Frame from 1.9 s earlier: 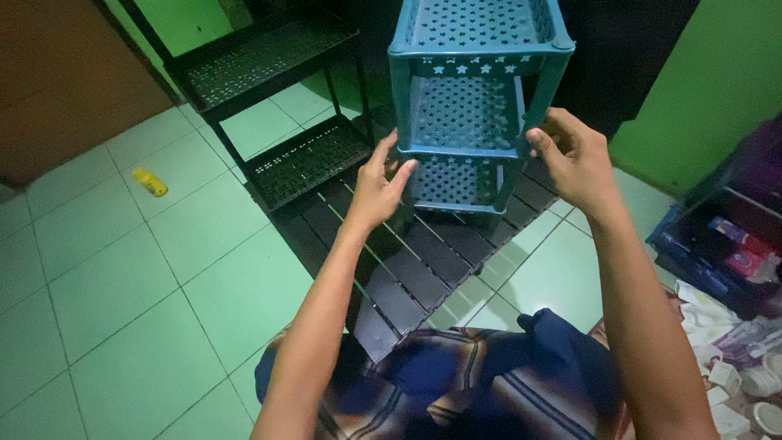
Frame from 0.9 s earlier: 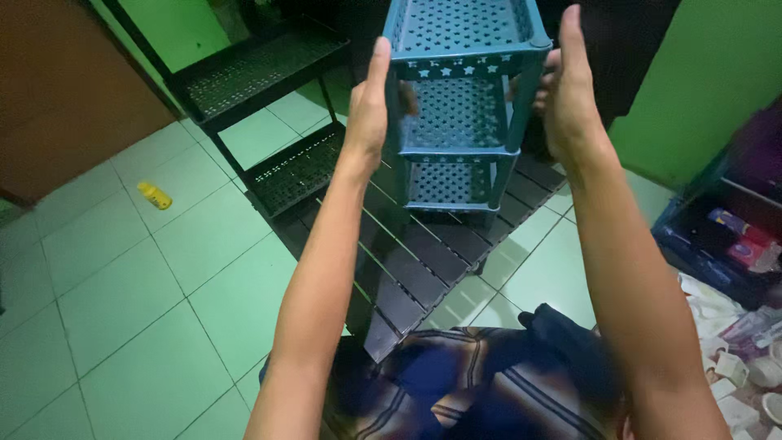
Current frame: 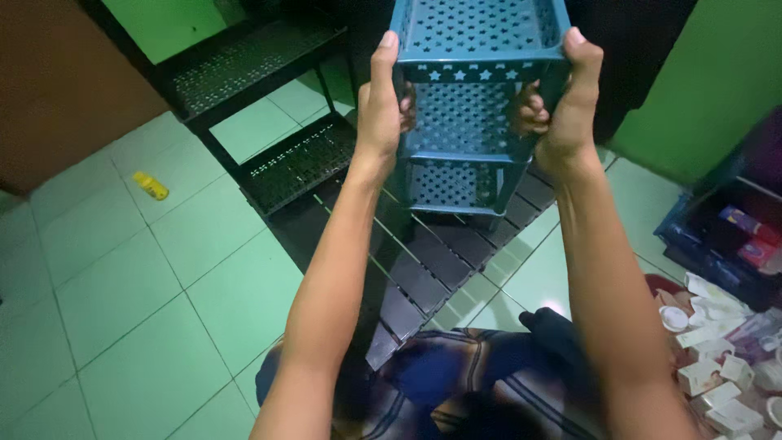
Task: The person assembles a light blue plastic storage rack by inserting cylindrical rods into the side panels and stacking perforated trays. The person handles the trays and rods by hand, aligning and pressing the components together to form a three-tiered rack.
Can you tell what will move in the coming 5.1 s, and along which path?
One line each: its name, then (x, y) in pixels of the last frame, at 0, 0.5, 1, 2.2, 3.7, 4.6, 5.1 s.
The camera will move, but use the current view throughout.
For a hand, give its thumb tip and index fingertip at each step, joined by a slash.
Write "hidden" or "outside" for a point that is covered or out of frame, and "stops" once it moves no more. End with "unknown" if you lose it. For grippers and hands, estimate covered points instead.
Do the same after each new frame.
light blue three-tier plastic rack: (469, 112) (467, 113) (465, 112) (499, 99) (463, 131) (446, 125) (439, 131)
left hand: (386, 48)/(400, 108) (388, 49)/(403, 107) (385, 46)/(398, 108) (460, 175)/(448, 143) (361, 141)/(361, 135) (389, 165)/(378, 141) (334, 110)/(361, 101)
right hand: (582, 45)/(544, 98) (585, 34)/(542, 88) (577, 31)/(539, 88) (551, 151)/(581, 153) (573, 102)/(548, 89) (577, 100)/(512, 124) (546, 73)/(499, 117)

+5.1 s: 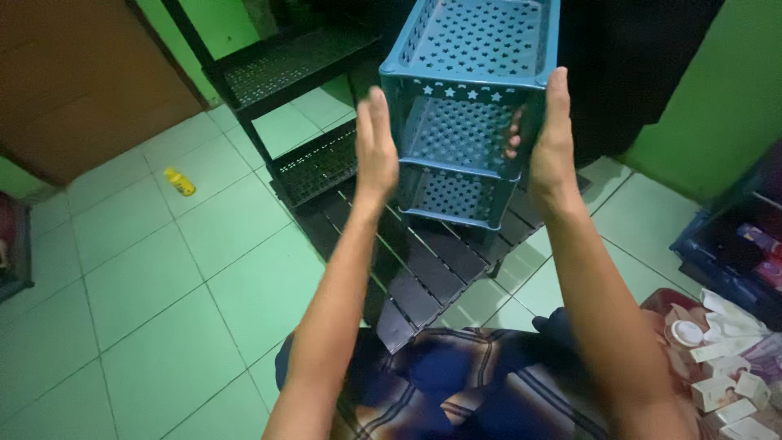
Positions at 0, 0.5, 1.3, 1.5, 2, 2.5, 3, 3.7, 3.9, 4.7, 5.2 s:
light blue three-tier plastic rack: (464, 126) (463, 129) (466, 129) (447, 121) (488, 107) (496, 90) (500, 87) (481, 72) (474, 68) (451, 58) (445, 54)
left hand: (371, 101)/(393, 97) (395, 57)/(423, 90) (414, 176)/(396, 181) (396, 160)/(379, 166) (471, 222)/(429, 168) (447, 201)/(431, 189) (433, 179)/(424, 159) (404, 173)/(390, 157) (404, 180)/(394, 165) (392, 194)/(383, 186) (393, 195)/(386, 189)
right hand: (568, 73)/(522, 114) (560, 81)/(524, 126) (527, 118)/(516, 131) (518, 118)/(518, 127) (523, 130)/(545, 133) (574, 132)/(618, 121) (546, 168)/(557, 164) (505, 166)/(524, 172) (491, 161)/(510, 167) (444, 151)/(465, 145) (431, 152)/(452, 140)

